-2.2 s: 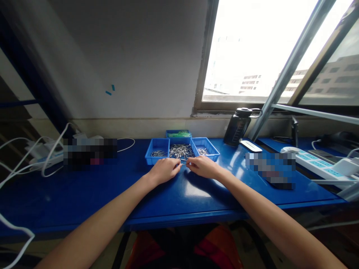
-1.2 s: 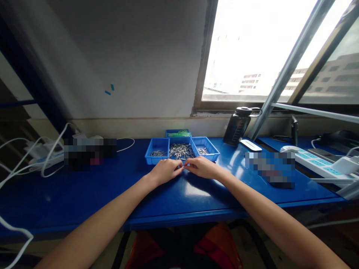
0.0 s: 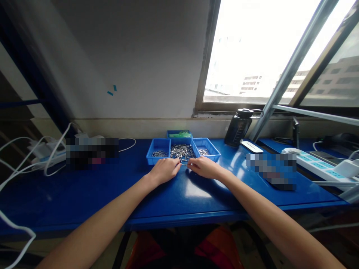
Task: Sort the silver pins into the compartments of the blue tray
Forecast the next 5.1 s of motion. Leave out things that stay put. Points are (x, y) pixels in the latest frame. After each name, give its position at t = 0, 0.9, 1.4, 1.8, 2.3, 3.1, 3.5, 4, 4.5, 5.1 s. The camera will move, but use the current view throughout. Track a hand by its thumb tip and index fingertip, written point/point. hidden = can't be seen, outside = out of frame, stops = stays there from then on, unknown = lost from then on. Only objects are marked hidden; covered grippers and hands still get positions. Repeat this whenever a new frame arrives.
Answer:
left hand: (182, 165)/(178, 167) (184, 168)/(187, 166) (182, 170)/(182, 169) (182, 168)/(181, 168) (181, 167)/(180, 166) (184, 164)/(181, 166) (186, 168)/(187, 168) (184, 171)/(181, 170) stops

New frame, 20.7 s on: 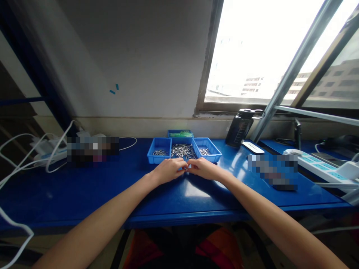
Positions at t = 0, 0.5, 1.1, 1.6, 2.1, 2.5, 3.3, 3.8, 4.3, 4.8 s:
left hand: (185, 170)/(188, 170) (184, 169)/(183, 168) (184, 168)/(181, 168) (185, 167)/(183, 167) (186, 167)/(186, 167) (184, 168)/(182, 167) (184, 167)/(181, 169) (183, 168)/(180, 168) (185, 167)/(184, 168) (185, 170)/(187, 169)

